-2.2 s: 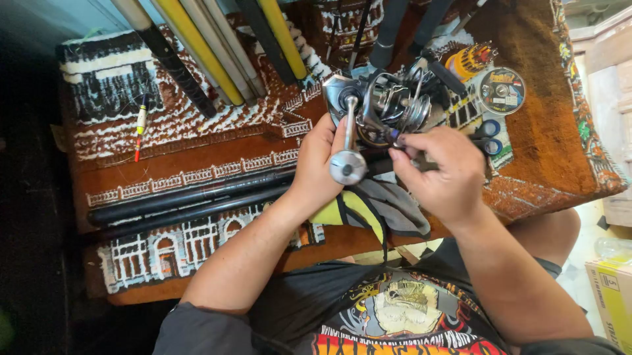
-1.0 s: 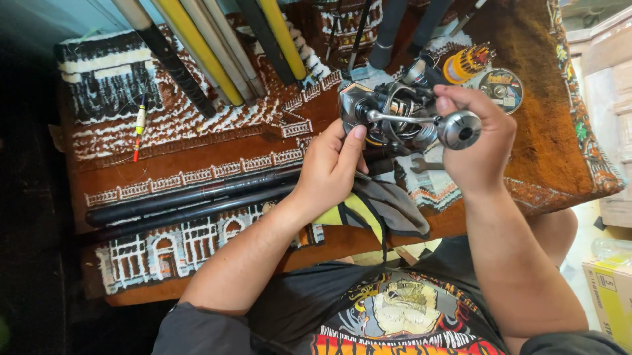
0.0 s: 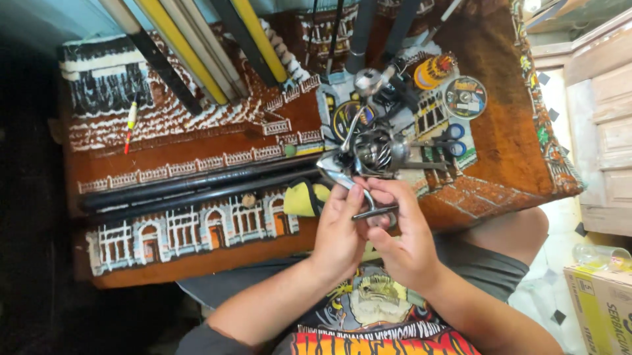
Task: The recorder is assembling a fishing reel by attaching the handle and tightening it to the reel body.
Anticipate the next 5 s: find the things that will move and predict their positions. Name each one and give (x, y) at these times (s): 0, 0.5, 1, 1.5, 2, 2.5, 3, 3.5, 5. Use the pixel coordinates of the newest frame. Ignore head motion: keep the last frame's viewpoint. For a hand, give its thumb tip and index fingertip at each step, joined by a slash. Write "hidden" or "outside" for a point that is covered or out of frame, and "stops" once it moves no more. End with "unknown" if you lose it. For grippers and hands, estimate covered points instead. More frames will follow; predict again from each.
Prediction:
silver spinning fishing reel: (363, 158) (362, 189) (375, 198) (391, 216) (382, 219) (407, 229) (414, 215) (406, 206) (421, 232)
left hand: (356, 186)/(364, 187) (370, 220)/(380, 210) (388, 235)/(401, 251) (388, 238)/(383, 213) (390, 233)/(383, 209) (415, 285)/(403, 247) (367, 244)/(368, 229) (363, 253)/(352, 240) (365, 238)/(337, 199)
right hand: (371, 231)/(375, 181) (381, 243)/(389, 205) (407, 224)/(413, 193) (422, 248)/(420, 206) (426, 260)/(403, 234) (459, 223)/(457, 257) (466, 222)/(465, 255) (462, 198)/(465, 231) (493, 243)/(495, 274)

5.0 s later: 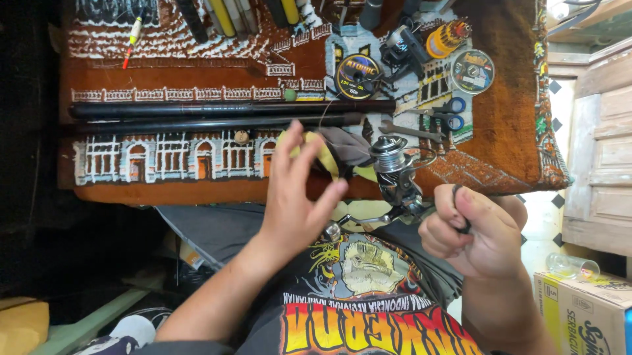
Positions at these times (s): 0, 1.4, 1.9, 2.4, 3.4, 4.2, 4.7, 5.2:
silver spinning fishing reel: (397, 179) (374, 186) (380, 182) (382, 187) (387, 186) (371, 192) (383, 182) (380, 168)
left hand: (343, 183)/(321, 140) (379, 147)/(363, 131) (358, 114)/(362, 105) (318, 79)/(319, 88) (376, 298)/(357, 271) (356, 225)/(349, 220) (333, 206)/(328, 200) (348, 233)/(345, 228)
right hand: (462, 194)/(460, 225) (420, 181)/(422, 212) (429, 183)/(431, 214) (432, 194)/(436, 224) (446, 179)/(446, 214) (420, 186)/(424, 220) (431, 175)/(433, 207) (433, 155)/(436, 187)

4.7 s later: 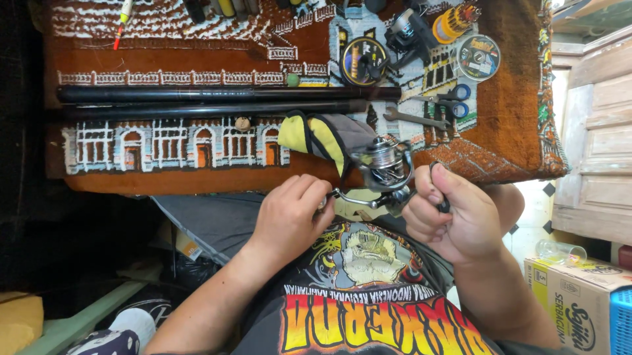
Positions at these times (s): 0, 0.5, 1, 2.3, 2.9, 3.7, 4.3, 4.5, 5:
silver spinning fishing reel: (387, 174) (385, 158) (383, 155) (373, 161) (378, 159) (383, 153) (389, 157) (384, 166) (399, 167)
left hand: (334, 197)/(330, 191) (350, 226)/(347, 221) (365, 239)/(359, 233) (357, 200)/(355, 202) (332, 170)/(331, 170) (334, 191)/(331, 181) (345, 185)/(335, 167) (344, 131)/(352, 125) (382, 98)/(381, 110)
right hand: (438, 166)/(439, 199) (440, 145)/(442, 179) (432, 142)/(431, 175) (411, 153)/(411, 184) (412, 166)/(409, 200) (427, 163)/(425, 196) (433, 168)/(433, 201) (427, 175)/(430, 207) (438, 173)/(436, 205)

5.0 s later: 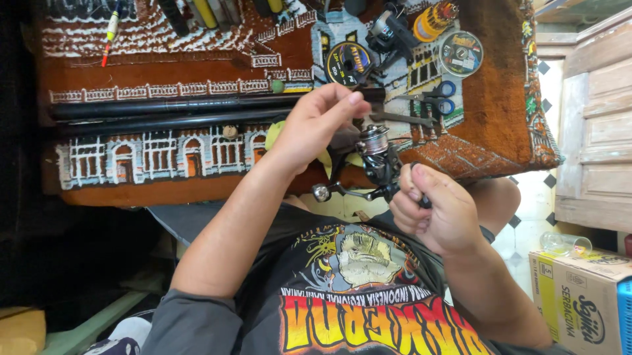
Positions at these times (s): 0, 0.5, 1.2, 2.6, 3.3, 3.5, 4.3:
silver spinning fishing reel: (380, 163) (408, 153) (402, 119) (363, 148) (341, 137) (337, 136) (326, 128)
gray and yellow cloth: (334, 146) (321, 144) (193, 196) stops
left hand: (359, 96)/(361, 107) (331, 159)/(317, 123) (325, 173)/(329, 151) (358, 149)/(355, 134) (351, 186)/(313, 117) (345, 175)/(312, 124) (319, 161)/(316, 130)
right hand: (418, 166)/(418, 198) (450, 168)/(449, 198) (362, 174)/(375, 183) (353, 186)/(376, 125) (342, 163)/(349, 108) (336, 151)/(345, 113) (338, 109)/(333, 98)

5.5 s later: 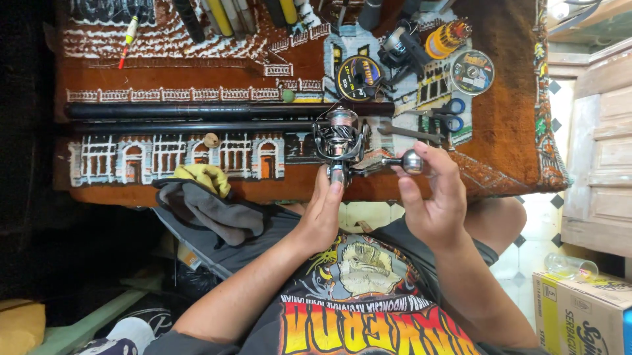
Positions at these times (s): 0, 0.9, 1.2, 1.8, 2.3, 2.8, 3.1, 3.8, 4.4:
silver spinning fishing reel: (340, 141) (348, 145) stops
left hand: (335, 180)/(329, 161) (356, 187)/(357, 182) (358, 188)/(356, 180) (357, 188)/(354, 176) (357, 188)/(354, 173) (357, 188)/(354, 171) (357, 187)/(355, 170) (357, 187)/(356, 176) (356, 188)/(355, 170)
right hand: (404, 180)/(418, 146) (421, 161)/(421, 150) (422, 158)/(422, 148) (425, 182)/(422, 172) (421, 193)/(419, 183) (418, 201)/(416, 191) (406, 208)/(404, 205) (387, 207)/(392, 207) (386, 200)/(391, 203)

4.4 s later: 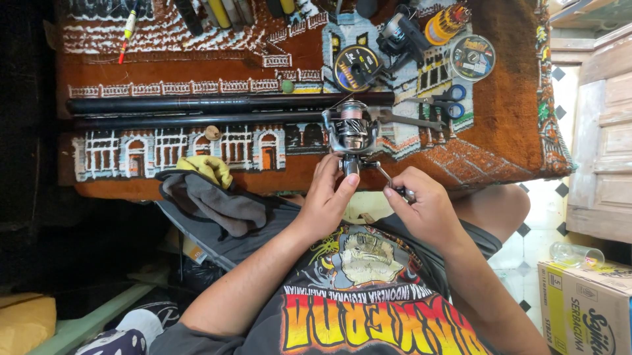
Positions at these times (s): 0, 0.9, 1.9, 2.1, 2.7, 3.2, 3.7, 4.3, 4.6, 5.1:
left hand: (354, 176)/(354, 159) (351, 179)/(352, 163) (354, 179)/(353, 157) (352, 179)/(353, 161) (351, 181)/(351, 161) (341, 159)/(349, 152) (339, 166)/(353, 152) (351, 161)/(355, 161) (351, 157)/(354, 156) (344, 155)/(351, 155)
right hand: (386, 188)/(391, 191) (383, 167)/(382, 162) (390, 140)/(385, 132) (395, 136)/(388, 129) (402, 132)/(399, 121) (399, 131)/(395, 115) (388, 133)/(400, 128) (396, 134)/(404, 126) (395, 145)/(403, 143) (386, 181)/(389, 182)

